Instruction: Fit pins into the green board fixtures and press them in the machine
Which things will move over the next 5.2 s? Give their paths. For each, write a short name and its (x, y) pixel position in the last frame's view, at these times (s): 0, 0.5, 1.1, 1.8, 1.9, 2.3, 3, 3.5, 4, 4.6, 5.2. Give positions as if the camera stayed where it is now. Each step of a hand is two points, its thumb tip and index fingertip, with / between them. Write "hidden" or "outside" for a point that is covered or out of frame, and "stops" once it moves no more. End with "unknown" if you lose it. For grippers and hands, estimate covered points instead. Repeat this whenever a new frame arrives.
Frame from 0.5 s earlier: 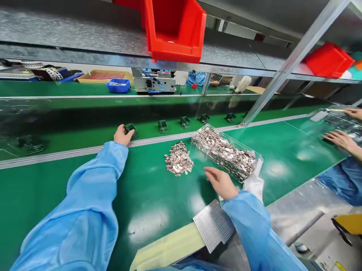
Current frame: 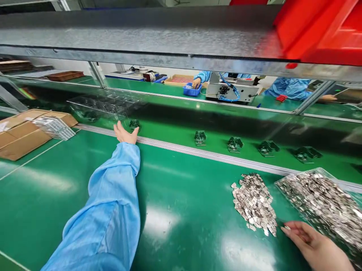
green plastic fixture: (134, 125) (158, 140) (215, 227) outside outside outside outside outside outside outside outside
left hand: (140, 129)/(122, 122) (160, 144)/(154, 132) (206, 250)/(214, 198) outside outside outside outside outside outside outside outside

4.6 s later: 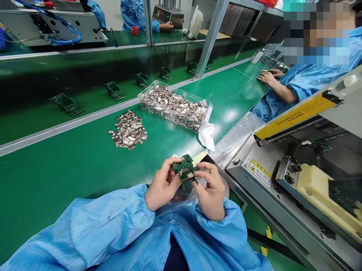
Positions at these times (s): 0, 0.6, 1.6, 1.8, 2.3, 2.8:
green plastic fixture: (346, 197) (346, 197) (346, 197) (346, 197) (346, 197) (346, 185)
green plastic fixture: (186, 169) (189, 173) (187, 177) (189, 177) (315, 241) outside
left hand: (182, 174)/(182, 162) (183, 177)/(185, 166) (187, 179)/(187, 169) (190, 182)/(191, 170) (282, 209)/(285, 185) outside/(355, 173)
right hand: (193, 175)/(190, 175) (192, 173)/(191, 176) (189, 176)/(198, 173) (192, 178)/(198, 169) (327, 262)/(343, 233) outside

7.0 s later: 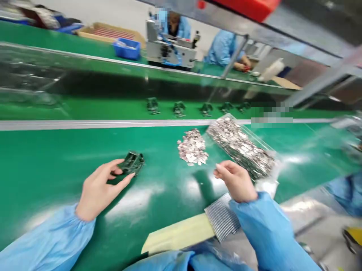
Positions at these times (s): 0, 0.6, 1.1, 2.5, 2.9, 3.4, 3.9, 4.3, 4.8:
green plastic fixture: (132, 163) (151, 166) (220, 198) (219, 215) (238, 205) (241, 208) (242, 209) (253, 227) (255, 233)
left hand: (133, 173)/(126, 158) (157, 176)/(151, 157) (228, 214)/(216, 188) (225, 216)/(218, 203) (241, 210)/(237, 196) (243, 213)/(243, 201) (247, 214)/(242, 198) (248, 229)/(248, 212) (247, 234)/(250, 220)
right hand: (221, 165)/(223, 170) (241, 195)/(236, 190) (249, 218)/(243, 219) (226, 216)/(226, 218) (254, 247)/(238, 242) (241, 237)/(228, 243) (240, 245)/(236, 247) (269, 241)/(267, 239) (259, 233)/(258, 242)

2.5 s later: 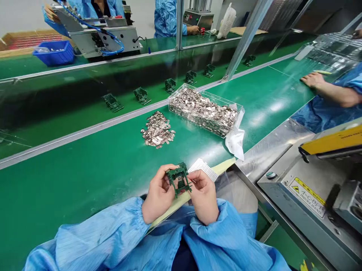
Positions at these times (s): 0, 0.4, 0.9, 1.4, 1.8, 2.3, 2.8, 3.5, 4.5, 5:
green plastic fixture: hidden hidden outside outside outside outside outside outside (258, 192) (267, 198)
green plastic fixture: (179, 179) (199, 164) (205, 166) (203, 166) (212, 176) (215, 181) (239, 203) hidden outside outside
left hand: (181, 179)/(178, 170) (200, 167)/(196, 157) (207, 169)/(205, 159) (205, 168)/(201, 157) (209, 180)/(208, 166) (209, 184)/(211, 171) (238, 207)/(236, 189) outside (275, 207)/(270, 182) (279, 211)/(278, 186)
right hand: (181, 178)/(186, 180) (219, 191)/(211, 193) (211, 188)/(206, 198) (215, 195)/(213, 198) (223, 182)/(220, 181) (215, 179)/(218, 186) (250, 226)/(258, 198) unknown

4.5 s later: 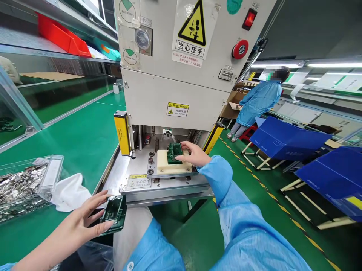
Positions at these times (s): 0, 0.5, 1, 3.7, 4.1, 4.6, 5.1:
green plastic fixture: (114, 212) (124, 207) (120, 204) hidden hidden hidden hidden
left hand: (114, 217)/(116, 194) (119, 216)/(124, 190) (119, 211)/(125, 189) unknown
right hand: (175, 158)/(177, 147) (216, 175)/(214, 177) (216, 176)/(214, 180) outside outside outside outside

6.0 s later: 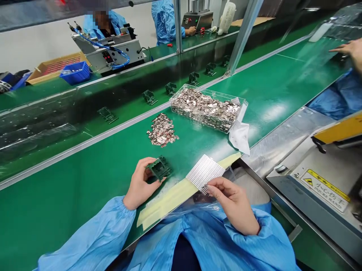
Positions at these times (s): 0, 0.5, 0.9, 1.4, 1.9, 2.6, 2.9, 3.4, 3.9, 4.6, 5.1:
green plastic fixture: (160, 169) (199, 181) (201, 186) (200, 187) (199, 188) (199, 193) (201, 197) (230, 240) (279, 230) (218, 161) (214, 160)
left hand: (166, 176)/(158, 161) (202, 190)/(197, 170) (199, 191)/(200, 175) (198, 189)/(199, 178) (195, 190)/(197, 178) (194, 195)/(198, 182) (197, 201)/(200, 186) (226, 237)/(226, 210) (279, 236)/(269, 207) (220, 167)/(214, 154) (216, 164)/(210, 152)
right hand: (208, 186)/(206, 188) (212, 190)/(212, 194) (206, 187)/(206, 192) (205, 188)/(204, 191) (203, 190)/(204, 191) (200, 195)/(205, 197) (200, 202)/(207, 202) outside/(249, 223) outside/(314, 230) (216, 180)/(209, 186) (211, 195)/(215, 200)

